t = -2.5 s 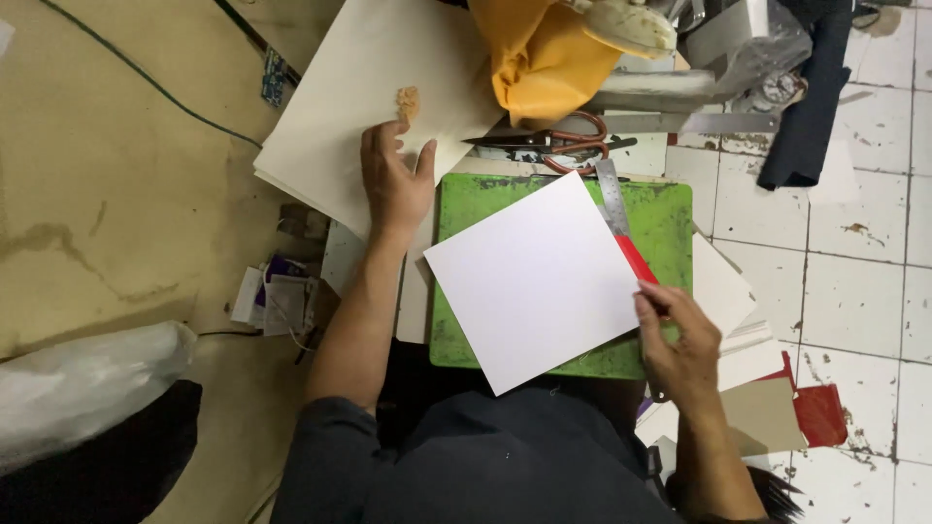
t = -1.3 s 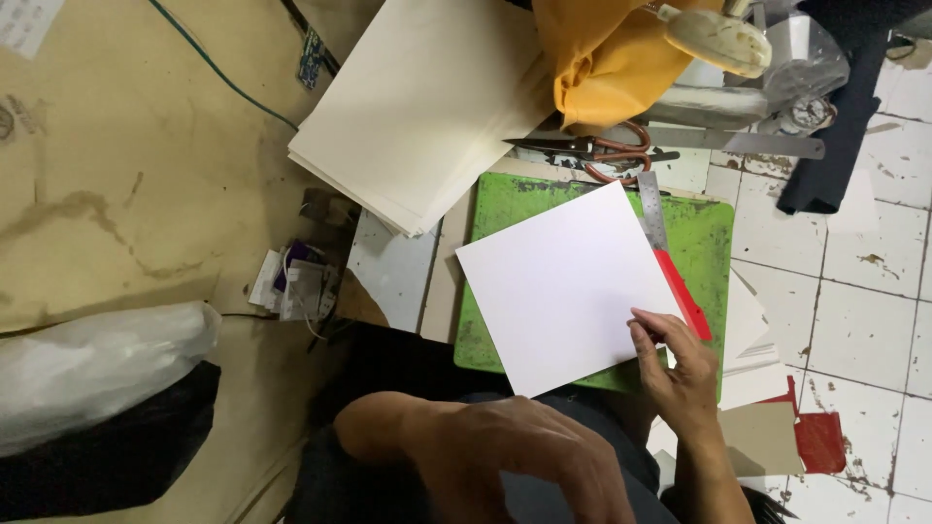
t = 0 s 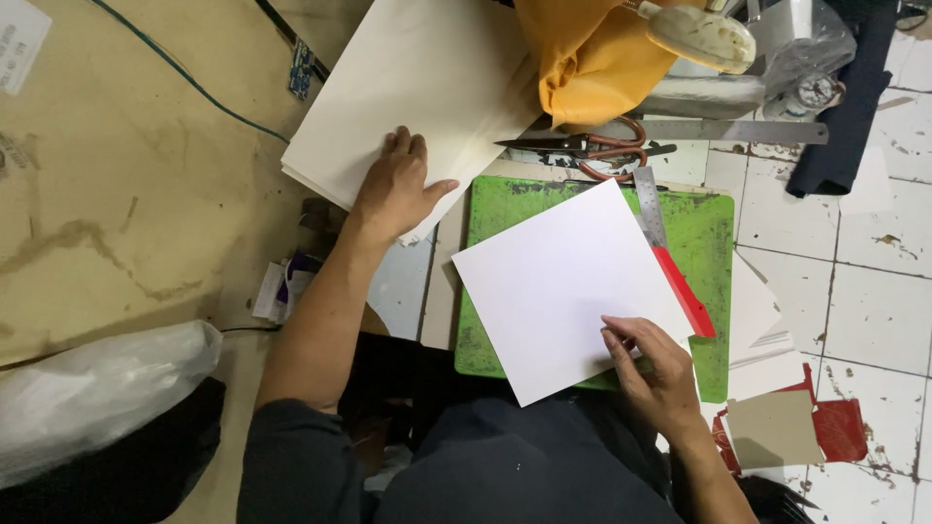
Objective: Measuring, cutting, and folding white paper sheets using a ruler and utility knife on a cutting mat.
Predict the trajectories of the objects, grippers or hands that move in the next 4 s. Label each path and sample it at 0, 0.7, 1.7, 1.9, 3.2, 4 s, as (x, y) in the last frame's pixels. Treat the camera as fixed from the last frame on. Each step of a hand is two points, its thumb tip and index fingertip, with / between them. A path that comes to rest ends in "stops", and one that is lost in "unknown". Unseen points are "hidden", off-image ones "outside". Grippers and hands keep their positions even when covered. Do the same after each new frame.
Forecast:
stack of white sheets: (408, 102) (409, 138) (455, 222) (461, 227) (493, 272) (503, 275)
left hand: (453, 186)/(416, 139) (428, 209)/(428, 191) (420, 236)/(379, 202) (440, 259)/(397, 220) (528, 234)/(508, 226) (530, 231)/(513, 223)
right hand: (605, 341)/(603, 321) (548, 308)/(537, 289) (538, 248)/(546, 204) (552, 252)/(560, 205) (524, 309)/(508, 255) (529, 299)/(522, 249)

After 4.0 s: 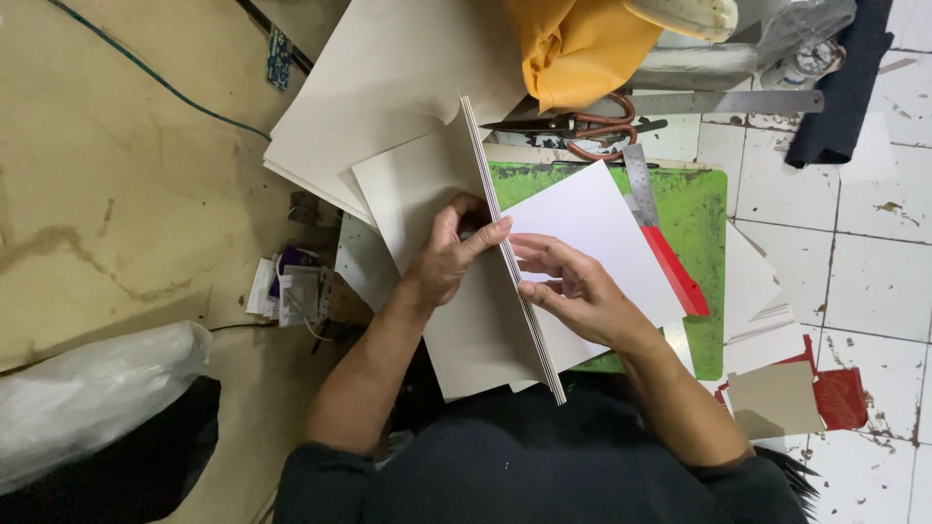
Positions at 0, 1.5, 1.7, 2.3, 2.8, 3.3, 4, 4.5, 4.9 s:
stack of white sheets: (492, 262) (497, 263) (497, 263) (497, 261) (494, 264) (497, 264) (478, 260) (546, 289) (545, 289)
left hand: (518, 215)/(501, 207) (513, 217)/(497, 210) (513, 218)/(498, 212) (515, 219)/(498, 211) (513, 222)/(497, 211) (514, 223)/(496, 210) (530, 234)/(503, 226) (439, 162)/(397, 122) (421, 210)/(393, 147)
right hand: (520, 285)/(511, 234) (526, 281)/(518, 237) (527, 280)/(519, 237) (523, 282)/(516, 236) (522, 286)/(516, 238) (524, 283)/(519, 235) (545, 267)/(549, 228) (618, 303)/(630, 270) (619, 300)/(632, 268)

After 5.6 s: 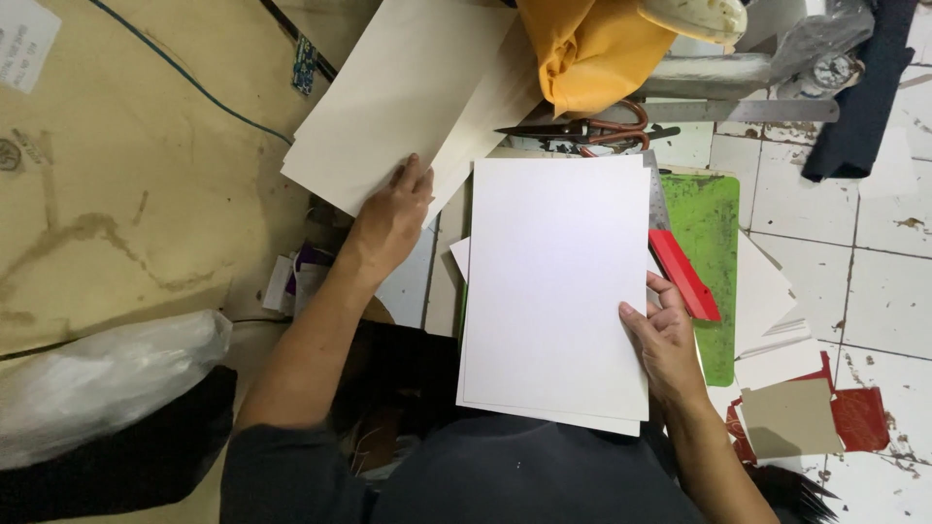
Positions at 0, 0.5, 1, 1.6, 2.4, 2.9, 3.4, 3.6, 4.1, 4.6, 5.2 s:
square white sheet: (460, 253) (460, 253) (460, 253) (460, 253) (460, 253) (460, 253) (475, 270) (481, 277) (485, 244) (442, 225) (413, 257)
stack of white sheets: (555, 291) (557, 289) (557, 290) (554, 292) (564, 293) (547, 288) (565, 291) (612, 313) (679, 306) (670, 307) (606, 293)
thin stack of white sheets: (396, 105) (404, 96) (401, 94) (423, 130) (447, 196) (518, 265) (558, 280) hidden hidden hidden hidden
left hand: (427, 199)/(429, 175) (424, 203)/(430, 173) (413, 187)/(421, 160) (453, 232)/(463, 210) (400, 232)/(338, 209) (448, 316)/(450, 313) (450, 287)/(454, 289) (473, 250)/(462, 230) (421, 231)/(415, 224) (352, 243)/(344, 228) (318, 279)/(305, 271)
right hand: (626, 305)/(640, 274) (627, 306)/(641, 273) (627, 306)/(641, 273) (627, 306)/(641, 273) (625, 301)/(638, 268) (599, 298)/(606, 267) (638, 323)/(641, 280) (687, 345)/(687, 305) (759, 372)/(764, 330) (751, 370)/(756, 325) (683, 339)/(691, 301)

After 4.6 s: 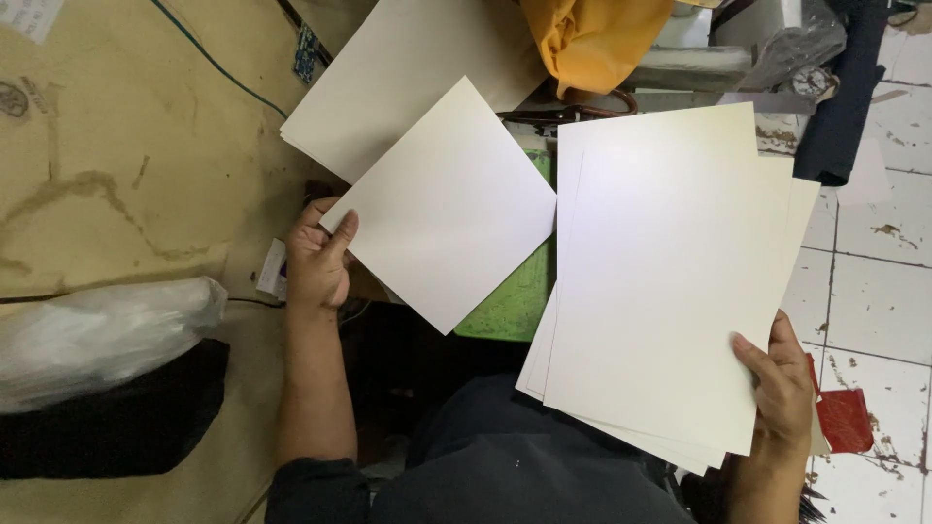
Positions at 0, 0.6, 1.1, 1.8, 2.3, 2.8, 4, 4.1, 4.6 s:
square white sheet: (441, 204) (413, 234) (527, 316) (441, 228) (454, 237) (457, 258) (486, 247) (486, 252) (459, 243)
stack of white sheets: (663, 284) (601, 270) (551, 194) (390, 104) (440, 174) (446, 222) (494, 223) (494, 228) (443, 184)
left hand: (354, 214)/(345, 201) (320, 248)/(307, 240) (441, 317)/(422, 310) (374, 255)/(345, 231) (397, 254)/(350, 218) (388, 285)/(357, 253) (409, 270)/(398, 255) (411, 272)/(393, 252) (384, 282)/(367, 260)
right hand: (741, 340)/(745, 299) (675, 312)/(683, 276) (592, 315)/(605, 292) (530, 236)/(536, 205) (527, 238)/(538, 191) (551, 246)/(550, 204) (580, 256)/(575, 228) (580, 258)/(574, 231) (564, 257)/(554, 237)

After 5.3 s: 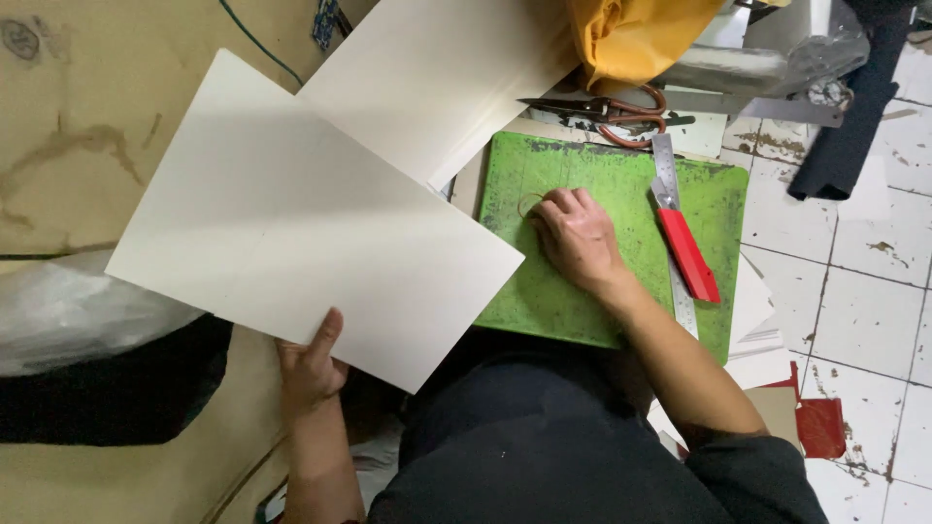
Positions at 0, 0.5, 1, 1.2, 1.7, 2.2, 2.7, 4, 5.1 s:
square white sheet: hidden hidden (535, 215) (543, 227) (549, 226) (547, 223) (555, 221) hidden (525, 262)
stack of white sheets: (306, 226) (332, 160) (547, 154) (547, 181) (544, 178) (547, 176) (556, 177) (390, 128) (488, 251)
rubber band: (530, 205) (574, 219) (626, 236) (651, 244) (661, 258) (663, 257) (667, 258) (594, 230) (610, 291)
left hand: (338, 333)/(319, 302) (368, 286)/(356, 263) (431, 238)/(425, 211) (445, 243)/(440, 215) (481, 259)/(478, 231) (493, 250)/(492, 235) (497, 237)/(499, 230) (435, 258)/(408, 237) (429, 300)/(415, 271)
right hand: (537, 223)/(536, 216) (554, 222)/(549, 214) (685, 232)/(697, 188) (652, 246)/(653, 209) (650, 240)/(651, 204) (651, 231)/(658, 194) (656, 230)/(660, 192) (515, 275)/(501, 255) (628, 245)/(632, 226)

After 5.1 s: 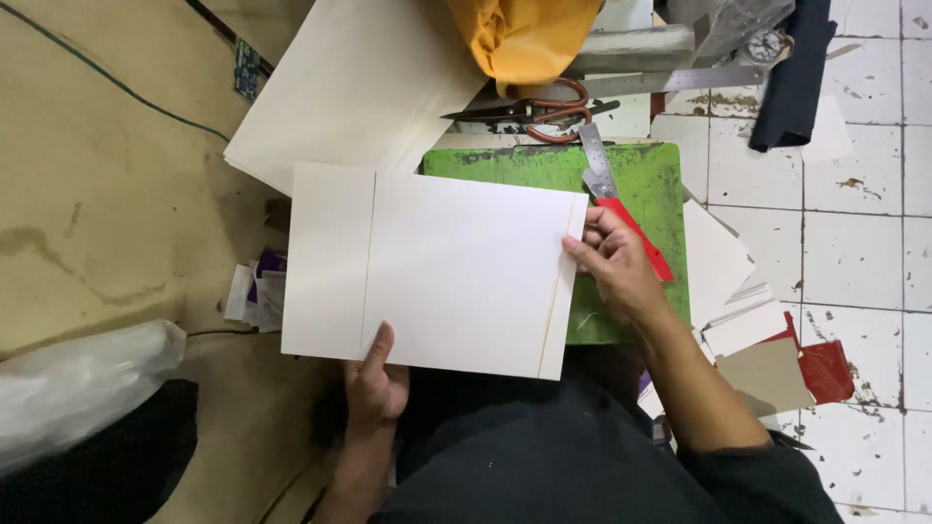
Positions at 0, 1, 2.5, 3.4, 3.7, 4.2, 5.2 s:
square white sheet: (469, 274) (461, 274) (436, 232) (444, 241) stops
stack of white sheets: (430, 269) (427, 275) (398, 239) (406, 247) stops
steel ruler: (596, 153) (596, 153) (589, 227) (577, 228) (561, 220) (579, 213) (560, 219)
rubber band: (556, 288) (541, 265) (523, 215) (534, 222) stops
left hand: (383, 328)/(366, 301) (430, 335)/(421, 312) (423, 300)/(396, 277) (432, 310)/(403, 287) (433, 310)/(406, 287) (435, 309)/(416, 296) (432, 307)/(413, 284)
right hand: (561, 241)/(564, 221) (540, 344)/(543, 293) (605, 350)/(611, 306) (568, 342)/(577, 298) (570, 341)/(581, 298) (572, 338)/(581, 296) (571, 343)/(576, 303)

